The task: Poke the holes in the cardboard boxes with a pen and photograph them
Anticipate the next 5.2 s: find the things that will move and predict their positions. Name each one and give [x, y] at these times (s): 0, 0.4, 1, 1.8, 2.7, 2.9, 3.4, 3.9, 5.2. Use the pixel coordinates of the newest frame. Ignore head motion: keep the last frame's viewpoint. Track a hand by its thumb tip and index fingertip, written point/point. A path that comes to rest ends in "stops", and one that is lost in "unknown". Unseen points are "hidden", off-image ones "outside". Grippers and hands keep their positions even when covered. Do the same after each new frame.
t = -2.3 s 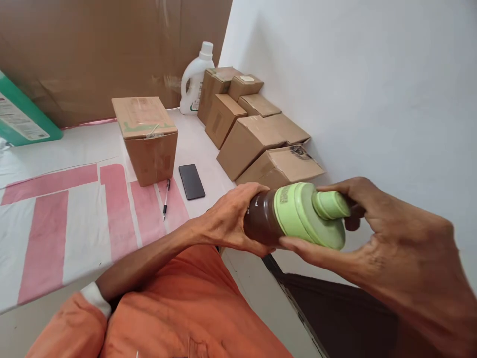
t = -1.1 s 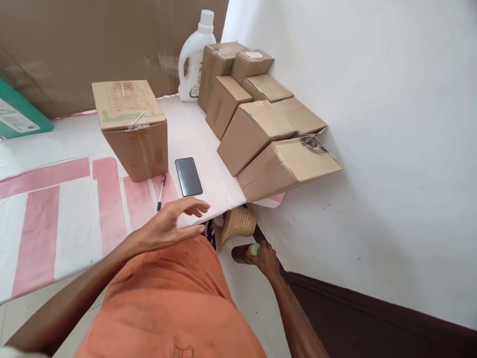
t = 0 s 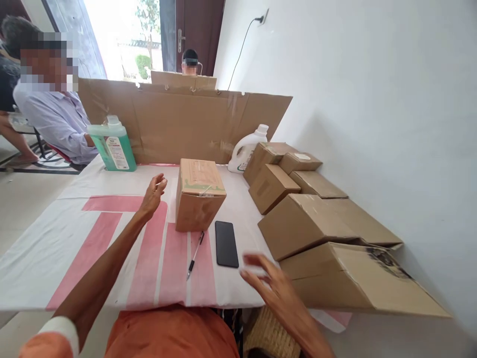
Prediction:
cardboard box with green print: [199, 193] [195, 190] [204, 188] [179, 178] [180, 185] [180, 200] [183, 196] [187, 193] [173, 208]
clear pen with black grip: [195, 254] [195, 254] [195, 254] [195, 254] [195, 254] [195, 254] [195, 254] [199, 251] [193, 192]
left hand: [168, 177]/[165, 175] [174, 173]/[180, 177] [177, 181]/[171, 176] [157, 179]/[168, 176] [163, 175]/[156, 157] [172, 181]/[171, 163] unknown
right hand: [240, 271]/[239, 264] [201, 204]/[214, 191] [231, 190]/[214, 187] [199, 193]/[196, 197] [193, 205]/[196, 219] [189, 194]/[204, 182] [201, 166]/[198, 171] [196, 253]/[200, 261] [185, 191]/[186, 193]

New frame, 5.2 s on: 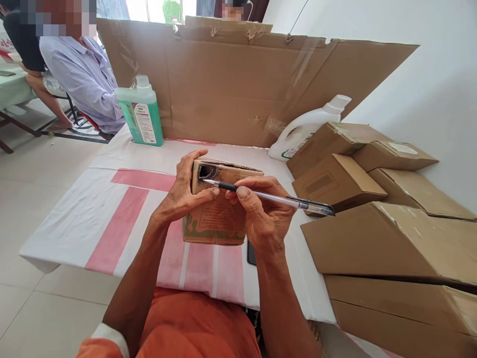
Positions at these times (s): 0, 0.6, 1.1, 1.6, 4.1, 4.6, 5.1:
cardboard box with green print: [218, 206] [218, 206] [204, 200] [204, 199] [205, 207] [200, 200] [196, 193]
clear pen with black grip: [268, 197] [272, 194] [304, 167] [243, 210] stops
black smartphone: [251, 254] [251, 254] [251, 254] hidden [273, 223] [259, 230] [265, 238]
left hand: [219, 191]/[208, 152] [214, 189]/[204, 154] [200, 187]/[189, 158] [204, 186]/[192, 156] [198, 192]/[186, 160] unknown
right hand: [237, 185]/[235, 187] [235, 182]/[234, 189] [273, 157]/[264, 171] unknown

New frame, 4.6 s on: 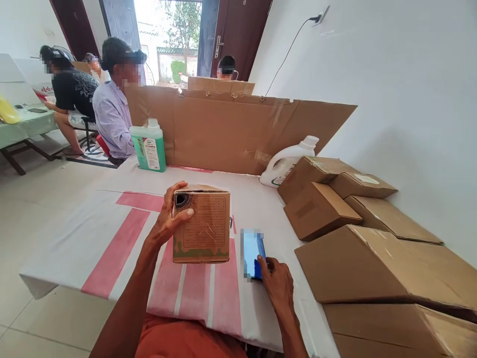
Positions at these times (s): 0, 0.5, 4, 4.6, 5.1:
cardboard box with green print: [199, 218] [194, 213] [140, 158] stops
plain cardboard box with black-marked hole: [402, 332] hidden [199, 253] [179, 237] [192, 226]
right hand: [261, 255]/[263, 261] [203, 231]/[201, 235] [216, 263]/[209, 234] [210, 234]/[200, 235] [190, 263]/[223, 235]

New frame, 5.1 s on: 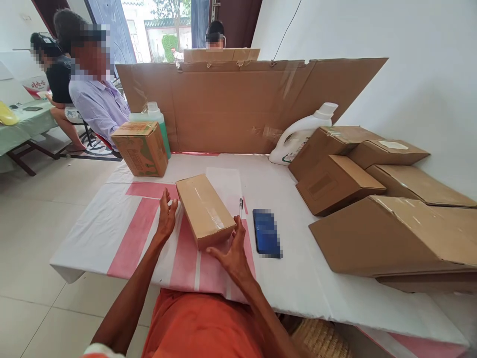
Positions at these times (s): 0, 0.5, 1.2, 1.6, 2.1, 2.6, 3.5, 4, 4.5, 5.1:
plain cardboard box with black-marked hole: [205, 210] [200, 210] [200, 202] [206, 193] [216, 211] [248, 237] [230, 233] [207, 221] [211, 219] [215, 227]
clear pen with black grip: [241, 207] [241, 207] [241, 207] [241, 207] [241, 207] [241, 207] [241, 207] [241, 207] [238, 207] [257, 214]
left hand: [176, 199]/[170, 190] [165, 198]/[170, 197] [178, 209]/[180, 189] [191, 193]/[192, 183] [205, 189]/[206, 181] [211, 192]/[217, 190] [217, 215]/[211, 184] [197, 199]/[201, 186] [205, 201]/[197, 187] [214, 222]/[201, 182]

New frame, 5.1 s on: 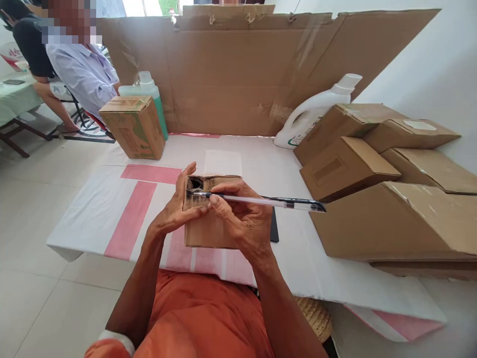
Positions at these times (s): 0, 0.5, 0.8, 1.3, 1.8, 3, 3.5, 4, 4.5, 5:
plain cardboard box with black-marked hole: [212, 213] [216, 212] [216, 209] [205, 211] [203, 209] hidden hidden hidden [211, 213] [210, 202]
clear pen with black grip: [259, 200] [254, 202] [277, 191] [254, 167] [242, 198] stops
black smartphone: [274, 228] [274, 228] [274, 228] [274, 228] [268, 208] [204, 229] [194, 223] [237, 221] [280, 221] [277, 221]
left hand: [210, 208]/[198, 165] [215, 208]/[200, 163] [212, 207]/[197, 165] [202, 204]/[190, 170] [203, 203]/[191, 169] unknown
right hand: [209, 195]/[208, 195] [211, 197]/[209, 200] [225, 188]/[227, 196] [239, 176]/[242, 178] [245, 217]/[260, 212] [220, 241]/[187, 248] [230, 223]/[176, 258] [276, 228]/[214, 245] [296, 215]/[281, 229] [272, 223]/[277, 219]

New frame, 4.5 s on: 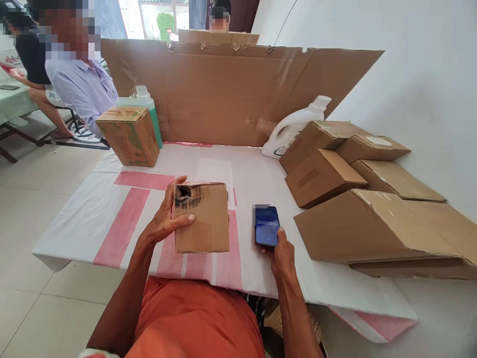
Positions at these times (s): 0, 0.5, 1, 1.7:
plain cardboard box with black-marked hole: [201, 218] [200, 207] [211, 204] [191, 202]
left hand: [195, 216]/[184, 178] [181, 194]/[186, 176] [185, 198]/[187, 194] [169, 225]/[178, 219]
right hand: [281, 220]/[268, 234] [259, 228]/[264, 224] unknown

